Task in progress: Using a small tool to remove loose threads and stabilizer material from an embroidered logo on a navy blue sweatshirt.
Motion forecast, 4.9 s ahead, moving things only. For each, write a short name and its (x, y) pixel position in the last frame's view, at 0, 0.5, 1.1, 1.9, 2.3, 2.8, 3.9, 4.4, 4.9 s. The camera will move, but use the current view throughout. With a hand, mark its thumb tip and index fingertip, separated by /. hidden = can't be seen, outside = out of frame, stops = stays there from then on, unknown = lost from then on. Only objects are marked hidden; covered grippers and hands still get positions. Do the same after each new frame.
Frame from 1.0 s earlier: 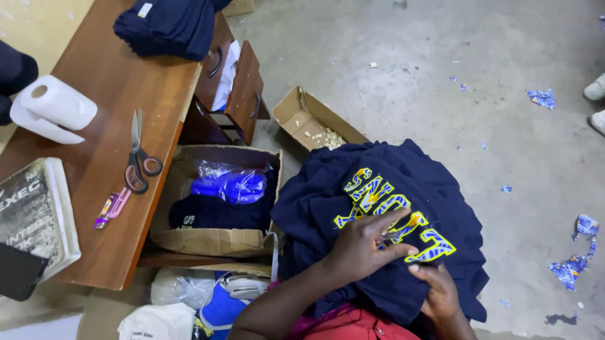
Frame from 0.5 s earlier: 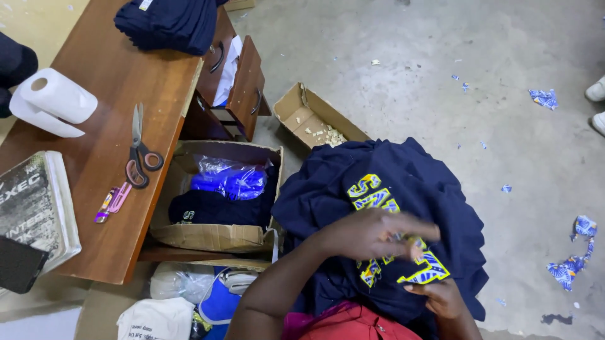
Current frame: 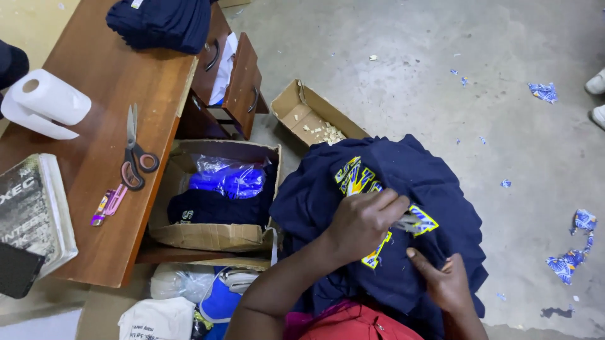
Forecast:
small metal thread snips: (405, 223) (393, 243) (380, 265) (375, 260) (372, 255) (376, 254) (377, 253) (367, 261) (369, 261)
left hand: (391, 210)/(404, 208) (405, 218)/(400, 188) (380, 274)/(381, 255) (376, 266)/(374, 250) (371, 263)/(369, 253) (373, 261)/(375, 251) (372, 262)/(375, 250) (361, 267)/(364, 260) (364, 268)/(366, 258)
right hand: (406, 252)/(431, 270) (421, 238)/(404, 227) (411, 241)/(423, 226) (404, 244)/(417, 226) (402, 260)/(403, 242) (405, 260)/(409, 243) (407, 260)/(413, 240) (411, 257)/(412, 238) (411, 246)/(423, 224)

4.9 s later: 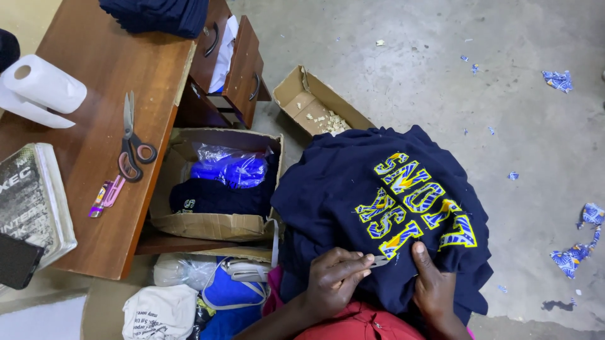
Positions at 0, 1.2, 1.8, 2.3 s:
small metal thread snips: (373, 262) (370, 246) (374, 253) (364, 244)
left hand: (368, 268)/(370, 258) (362, 247)/(373, 241) (367, 253)/(375, 245) (364, 248)/(366, 224)
right hand: (418, 246)/(431, 222) (414, 278)/(417, 257) stops

